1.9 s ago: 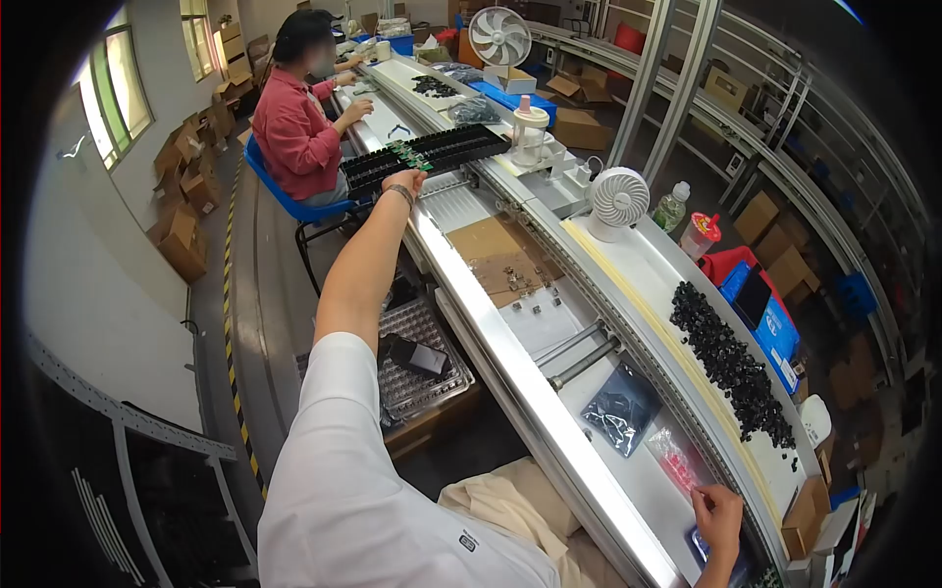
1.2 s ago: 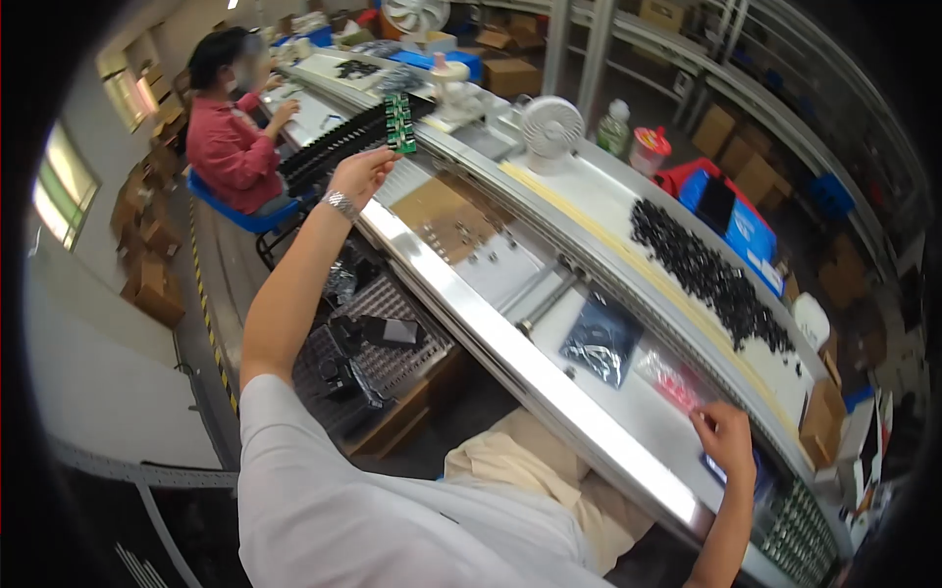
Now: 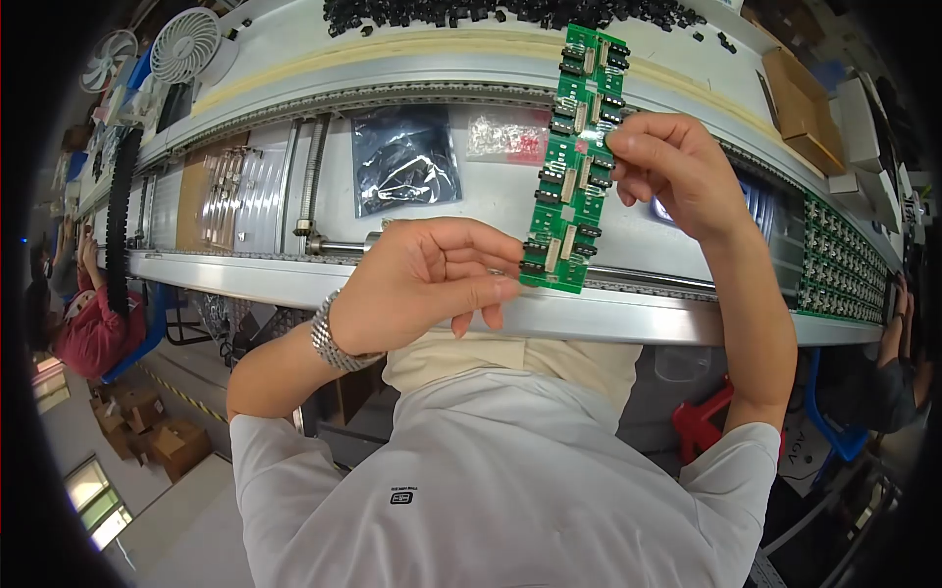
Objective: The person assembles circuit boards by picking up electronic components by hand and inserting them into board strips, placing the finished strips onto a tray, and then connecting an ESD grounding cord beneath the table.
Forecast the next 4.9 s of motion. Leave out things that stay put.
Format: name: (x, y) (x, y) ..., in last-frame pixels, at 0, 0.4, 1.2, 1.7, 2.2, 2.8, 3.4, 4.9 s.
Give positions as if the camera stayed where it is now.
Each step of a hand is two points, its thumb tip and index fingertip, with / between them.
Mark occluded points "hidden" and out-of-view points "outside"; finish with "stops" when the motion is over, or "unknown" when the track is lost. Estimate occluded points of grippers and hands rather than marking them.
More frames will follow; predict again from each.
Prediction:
green circuit board strip: (577, 156) (552, 176) stops
small black component: hidden hidden hidden hidden hidden (523, 68) (530, 102) (540, 96)
small black component: hidden hidden hidden hidden (602, 39) (615, 128) (585, 120) (570, 127)
left hand: (502, 292)/(518, 259) (452, 36)/(456, 35) (450, 76)/(446, 69) (474, 43)/(474, 26) (498, 46)/(510, 32) (515, 75)/(523, 65) (526, 101)/(535, 93) (525, 104)/(538, 98)
right hand: (614, 143)/(601, 152) (580, 161)/(571, 174) (580, 181)/(574, 190) (610, 169)/(607, 180) (615, 48)/(618, 32) (619, 150)/(612, 129) (592, 138)/(585, 122) (605, 91)/(603, 69)

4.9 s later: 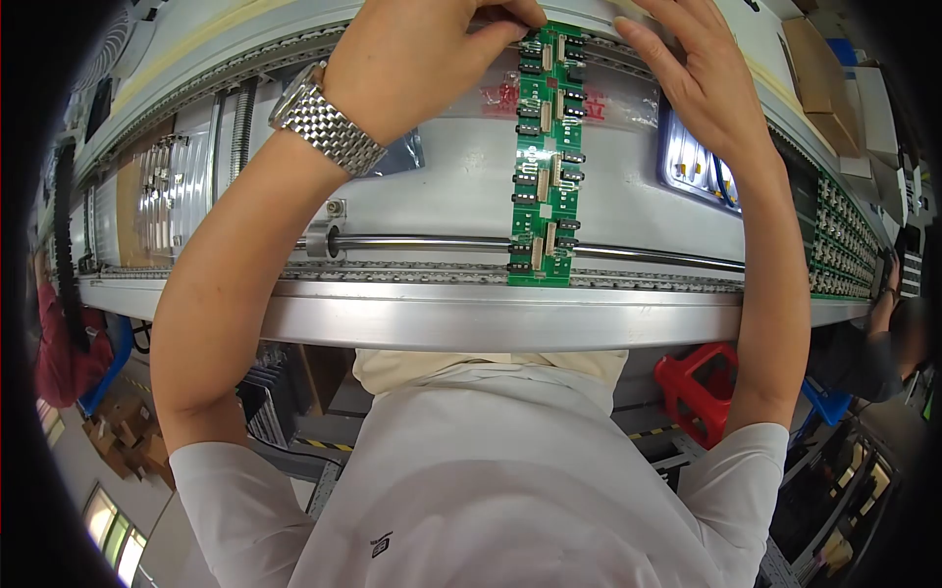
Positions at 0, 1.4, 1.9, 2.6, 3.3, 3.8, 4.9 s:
small black component: hidden outside (683, 13) (639, 64) (598, 112) (573, 137) (573, 134)
left hand: (511, 40)/(530, 33) (510, 16)/outside (519, 46)/(530, 19) (512, 83)/(532, 73) (506, 81)/(525, 69) outside outside
right hand: (619, 30)/(612, 4) (664, 9)/outside (676, 37)/outside (677, 58)/(674, 55) (621, 115)/(610, 97) (604, 150)/(590, 136) (629, 5)/outside

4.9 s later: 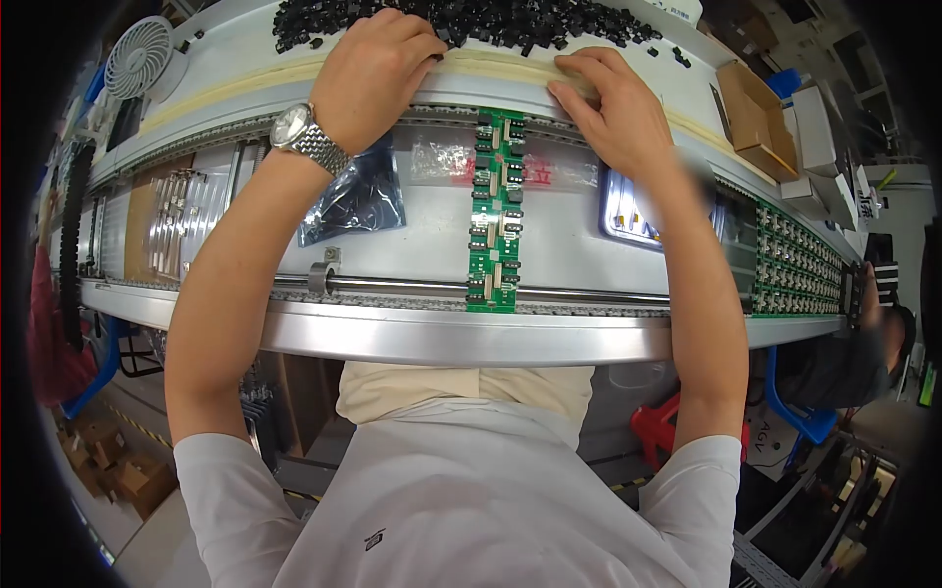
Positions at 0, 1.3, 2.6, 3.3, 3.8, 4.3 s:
small black component: (439, 56) hidden (482, 209) (483, 208) (483, 208) hidden
small black component: hidden (573, 59) hidden (543, 200) hidden hidden
left hand: (429, 61)/(441, 46) (458, 61)/(467, 49) (468, 217)/(484, 207) (457, 173)/(464, 167) unknown
right hand: (562, 89)/(565, 59) (577, 74)/(577, 55) (605, 85)/(602, 76) (556, 209)/(549, 194) unknown

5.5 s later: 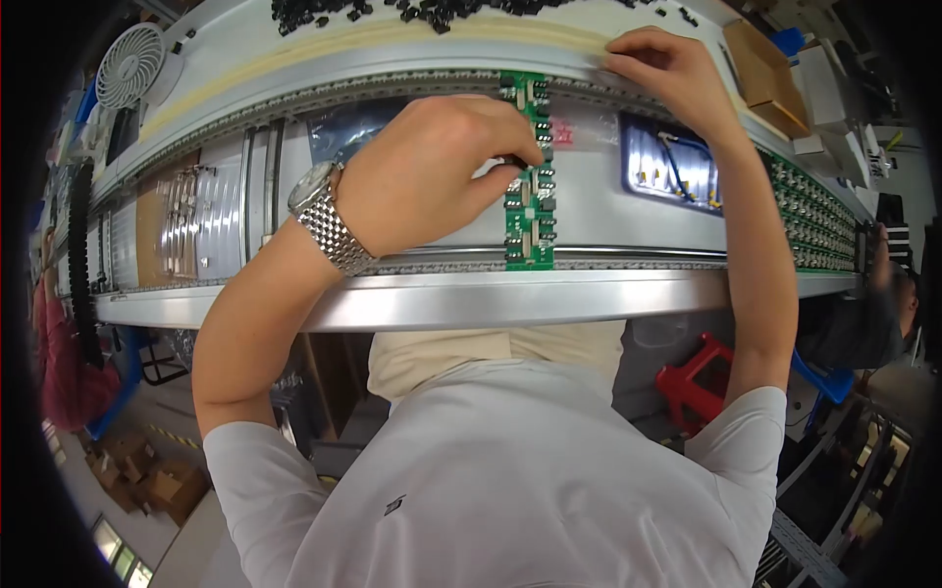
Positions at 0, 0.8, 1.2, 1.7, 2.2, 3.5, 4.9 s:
green circuit board strip: (531, 171) (531, 171) (531, 171) (531, 171) (531, 171) (527, 167) (735, 192)
small black component: hidden hidden hidden (582, 204) (542, 261) (552, 249) hidden
left hand: (507, 166)/(526, 160) (495, 227)/(521, 216) (498, 228)/(517, 222) (498, 170)/(505, 162) (475, 127)/(467, 130) (509, 170)/(498, 172) (726, 178)/(717, 174)
right hand: (610, 63)/(605, 50) (633, 152)/(632, 140) (627, 169)/(627, 155) (602, 214)/(596, 210) (570, 266)/(561, 261) (570, 299)/(565, 297) (670, 305)/(679, 312)

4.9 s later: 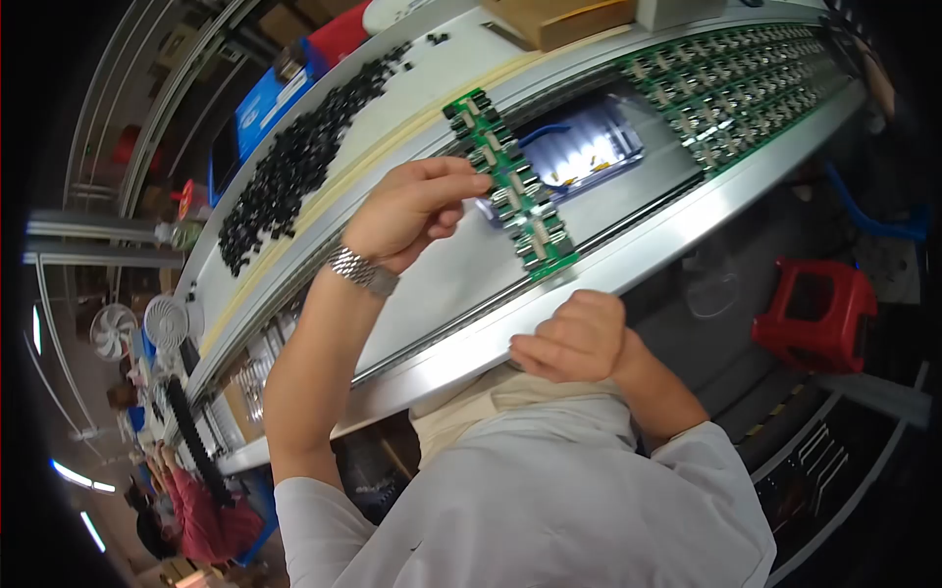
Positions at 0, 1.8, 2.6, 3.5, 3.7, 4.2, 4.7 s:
green circuit board strip: (509, 182) (644, 129) stops
left hand: (480, 184)/(481, 184) (626, 128)/(626, 134) (633, 125)/(633, 135) (340, 286)/(341, 279) (356, 292)/(357, 283) (360, 296)/(362, 270) (367, 299)/(362, 254)
right hand: (521, 332)/(523, 337) (529, 338)/(533, 339) (530, 338)/(532, 338) (395, 255)/(398, 244) (386, 224)/(390, 219) (376, 251)/(378, 249) (372, 267)/(374, 259)

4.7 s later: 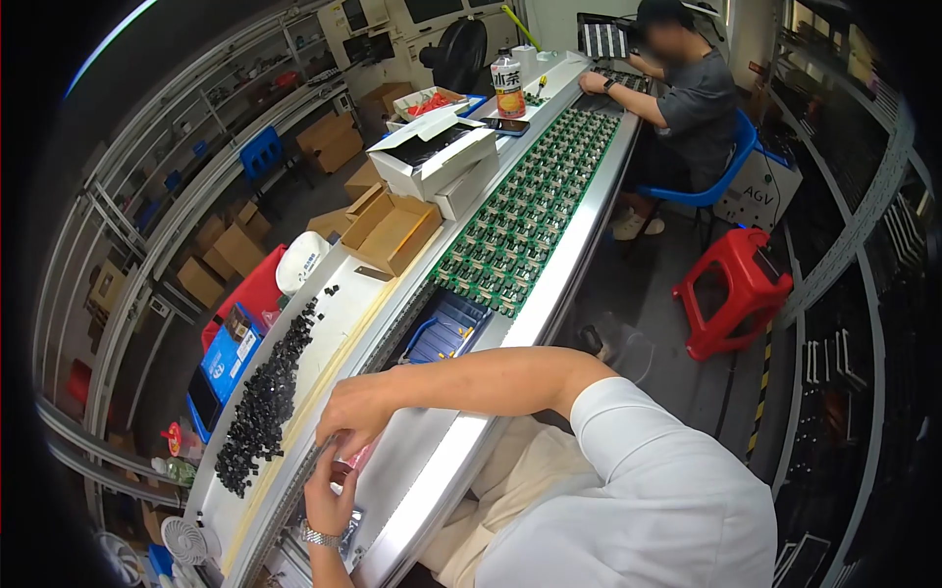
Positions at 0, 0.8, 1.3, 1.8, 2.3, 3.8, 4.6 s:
left hand: (352, 478)/(337, 447) (357, 476)/(343, 444) (361, 477)/(346, 446) (358, 479)/(343, 448) (358, 476)/(347, 446) (366, 482)/(359, 460) (347, 473)/(339, 457)

